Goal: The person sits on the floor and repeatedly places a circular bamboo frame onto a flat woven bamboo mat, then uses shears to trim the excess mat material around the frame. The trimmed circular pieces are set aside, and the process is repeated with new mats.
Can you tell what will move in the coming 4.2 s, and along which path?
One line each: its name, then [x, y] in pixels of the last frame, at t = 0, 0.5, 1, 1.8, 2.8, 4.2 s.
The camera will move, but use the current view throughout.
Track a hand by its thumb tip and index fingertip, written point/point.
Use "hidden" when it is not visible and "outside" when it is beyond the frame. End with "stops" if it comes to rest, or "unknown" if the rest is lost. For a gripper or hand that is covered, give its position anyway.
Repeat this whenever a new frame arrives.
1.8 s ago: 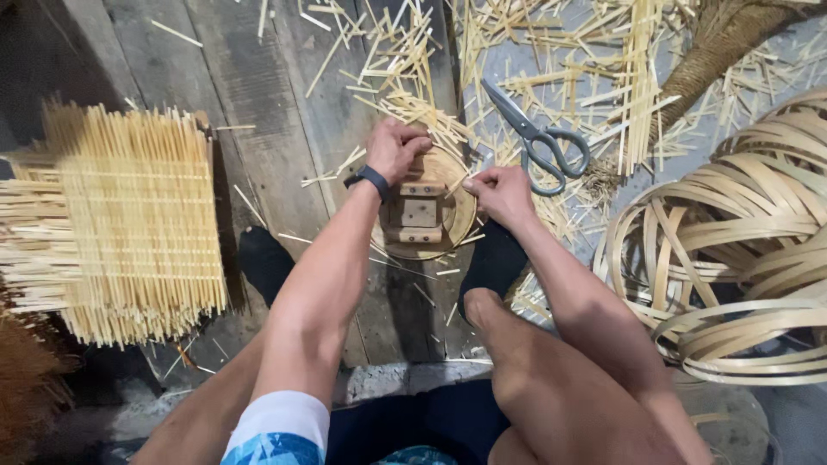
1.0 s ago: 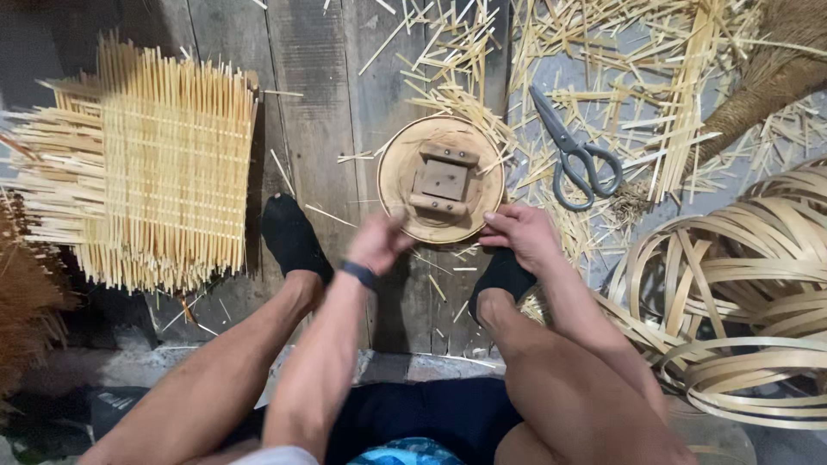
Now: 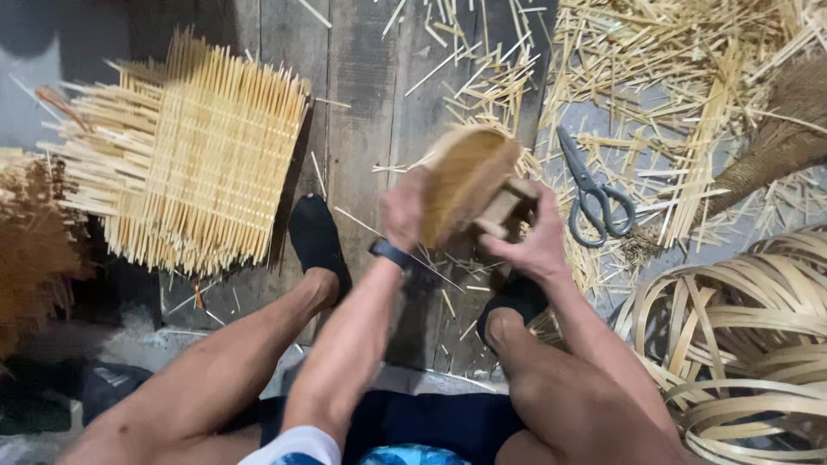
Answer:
round wooden mold with block handle: [488, 196] [525, 211] [476, 197] [460, 183] hidden hidden
round woven bamboo tray: [452, 183] [402, 110] hidden hidden hidden hidden
woven bamboo mat: [220, 155] [220, 155] [220, 155] [193, 116] [464, 179] [475, 165]
left hand: [418, 180]/[427, 177] [363, 155]/[367, 159] [433, 175]/[430, 172] [257, 148]/[248, 124] [429, 215]/[448, 174] [510, 147]/[517, 108]
right hand: [484, 241]/[522, 186] [547, 249]/[561, 195] [529, 204]/[508, 199] [539, 194]/[524, 193] [529, 210]/[526, 192] outside

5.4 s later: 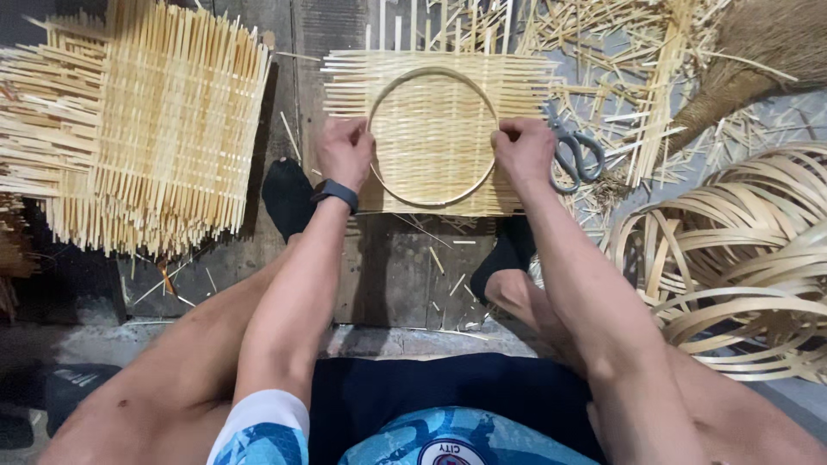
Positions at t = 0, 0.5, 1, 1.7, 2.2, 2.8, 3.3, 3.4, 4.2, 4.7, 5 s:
round wooden mold with block handle: [434, 147] [434, 147] [434, 147] [434, 147] [434, 147] [434, 147] [434, 147] [434, 147] [434, 147] [429, 127] [425, 133]
woven bamboo mat: [437, 132] [437, 132] [437, 132] [437, 132] [437, 132] [443, 155] [439, 151] [440, 153] [443, 153] [432, 133] [427, 141]
bamboo hoop: [433, 137] [435, 137] [440, 140] [448, 146] [450, 132] [443, 155] [438, 152] [440, 154] hidden hidden [420, 137]
gray metal shears: [569, 143] [569, 143] [569, 143] [569, 143] [569, 143] [569, 143] [569, 143] [569, 143] [555, 155] [560, 152] [545, 153]
left hand: [368, 127]/[364, 117] [371, 134]/[369, 123] [378, 143]/[372, 130] [401, 115]/[394, 100] [439, 75]/[438, 71] [442, 84]/[433, 96] [437, 82]/[430, 92] [440, 84]/[432, 92] [410, 197]/[428, 186] [431, 157]/[409, 105] [414, 165]/[434, 103]
right hand: [500, 131]/[505, 123] [497, 133]/[503, 126] [504, 138]/[508, 132] [437, 195]/[459, 123] [416, 191]/[418, 142] [473, 93]/[473, 105] [476, 98]/[471, 118] [471, 99]/[467, 116] [560, 190]/[581, 172] [543, 185]/[551, 173] [503, 162]/[512, 161]

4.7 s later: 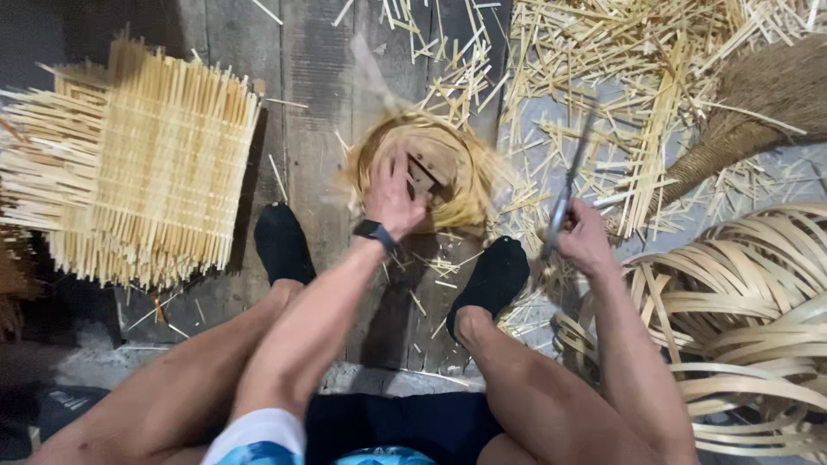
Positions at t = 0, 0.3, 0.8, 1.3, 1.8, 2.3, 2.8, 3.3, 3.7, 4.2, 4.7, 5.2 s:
round wooden mold with block handle: [421, 168] [418, 173] [420, 170] [429, 166] [439, 177] [441, 191] [438, 196] [440, 199] [443, 198] [422, 188] stops
woven bamboo mat: [424, 173] [420, 181] [422, 179] [427, 174] [436, 182] [434, 195] [431, 197] [423, 201] [419, 193] [415, 181] [430, 186] [422, 187]
bamboo hoop: hidden [415, 173] [416, 173] [425, 167] [432, 177] [436, 191] [433, 195] [434, 199] [436, 196] [419, 189] [427, 192] [420, 190]
gray metal shears: [566, 196] [535, 212] [529, 194] [526, 213] [521, 191] [506, 178] [523, 177] [518, 183] [510, 172] [500, 171] [493, 180] [510, 179]
left hand: [426, 194]/[403, 142] [409, 201]/[429, 140] [449, 186]/[382, 142] [444, 195]/[397, 135] [454, 205]/[414, 142] [444, 224]/[438, 148] [434, 230]/[445, 156] [457, 229]/[425, 167] [437, 233]/[434, 165] [451, 200]/[384, 163] [442, 227]/[412, 154] [437, 229]/[419, 162]
right hand: [547, 227]/[558, 214] [493, 215]/[504, 213] [505, 217]/[526, 230] [513, 233]/[539, 222] [524, 200]/[541, 196] [525, 193]/[548, 182] [519, 200]/[556, 176] [525, 196]/[547, 185] [518, 191]/[543, 174] [511, 192]/[539, 167] [516, 183]/[539, 169] [516, 189]/[527, 174]

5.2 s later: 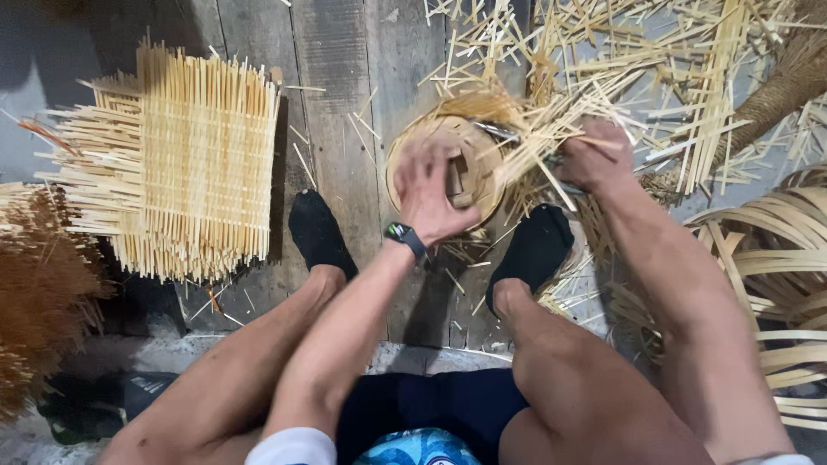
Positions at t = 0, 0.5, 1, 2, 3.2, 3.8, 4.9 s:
round wooden mold with block handle: [451, 172] [448, 176] [441, 182] [467, 202] [457, 173] [484, 170] [482, 169]
woven bamboo mat: [447, 171] [443, 177] [438, 182] [467, 197] [460, 173] [467, 150] hidden
bamboo hoop: [446, 173] [443, 177] [438, 182] [467, 197] [460, 173] [470, 151] hidden
gray metal shears: [543, 152] [558, 162] [541, 160] [623, 117] stops
left hand: [467, 212]/[442, 144] [459, 218]/[455, 144] [430, 231]/[472, 172] [476, 139]/[475, 133] [431, 211]/[439, 205] [448, 179]/[444, 154] [450, 153]/[458, 161]
right hand: [550, 163]/[562, 145] [554, 158]/[579, 141] [556, 149]/[566, 134] [527, 183]/[533, 178] [506, 197]/[506, 206] [479, 191]/[512, 148] [531, 162]/[500, 147]

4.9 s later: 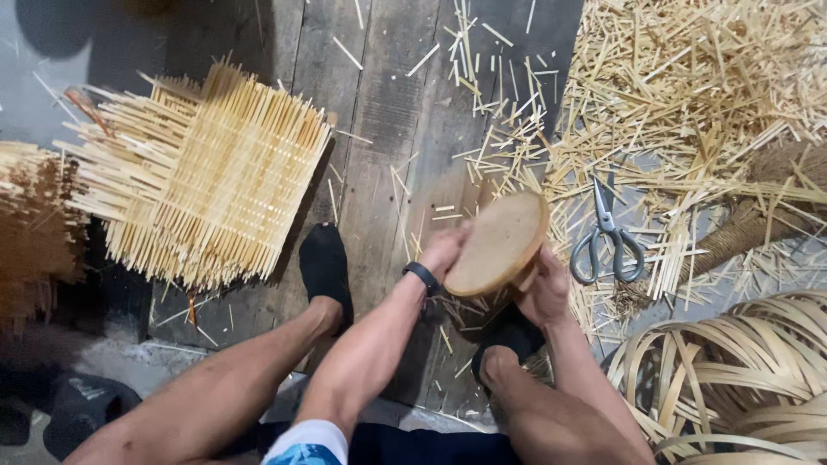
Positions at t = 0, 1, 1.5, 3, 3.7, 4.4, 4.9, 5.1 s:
round wooden mold with block handle: [498, 245] [461, 216] [461, 216] hidden hidden hidden hidden hidden
woven bamboo mat: [239, 174] [283, 146] [363, 109] [483, 213] [492, 201] stops
bamboo hoop: hidden hidden hidden hidden hidden outside outside [614, 257]
left hand: [462, 222]/[466, 230] [290, 167]/[287, 156] [376, 219]/[378, 197] [459, 251]/[485, 230] [453, 281]/[482, 232] [454, 277]/[482, 226] [531, 229]/[537, 188] [519, 164]/[532, 187]
right hand: [549, 253]/[520, 231] [521, 243]/[513, 244] [564, 232]/[540, 227] [542, 254]/[542, 241] outside outside outside [767, 214]/[706, 220]

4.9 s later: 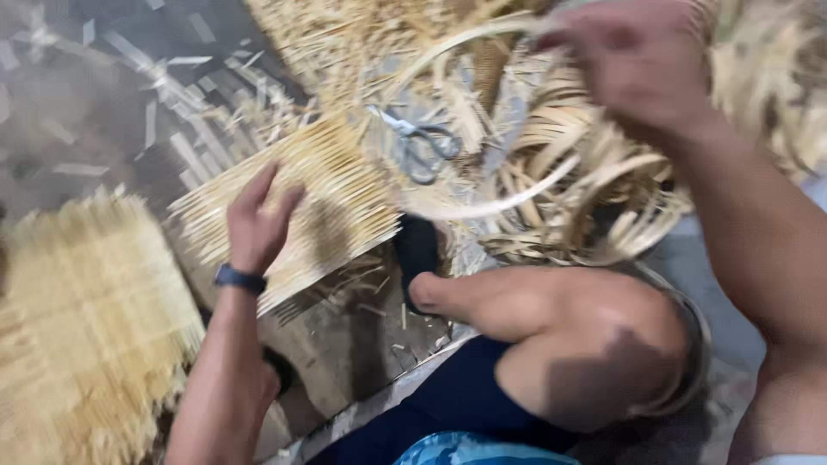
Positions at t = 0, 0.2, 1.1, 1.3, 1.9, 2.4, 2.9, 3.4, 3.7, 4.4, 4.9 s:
woven bamboo mat: [295, 209] [295, 209] [295, 209] [295, 209] [295, 209] [295, 209] [295, 209] [295, 209] [295, 209] [302, 223] [307, 223]
bamboo hoop: [481, 119] [326, 163] [264, 201] [281, 213] [283, 207] [296, 206] [290, 209] [289, 201] [289, 202] [291, 220] [299, 220]
left hand: [290, 195]/[277, 165] [210, 160]/[241, 167] [200, 229]/[195, 227] [234, 246]/[228, 245] [240, 242]/[230, 239] [252, 243]/[241, 240] [253, 176]/[241, 164] [247, 161]/[246, 159] [245, 157]/[244, 151] [252, 170]/[256, 190] [245, 171]/[254, 190]
right hand: [573, 45]/[554, 63] [333, 58]/[336, 91] [320, 167]/[318, 159] [325, 178]/[323, 167] [328, 177]/[328, 168] [343, 179]/[345, 172] [311, 254]/[289, 195] [298, 256]/[275, 228] [293, 250]/[274, 217] [273, 153]/[289, 158] [296, 157]/[310, 177]

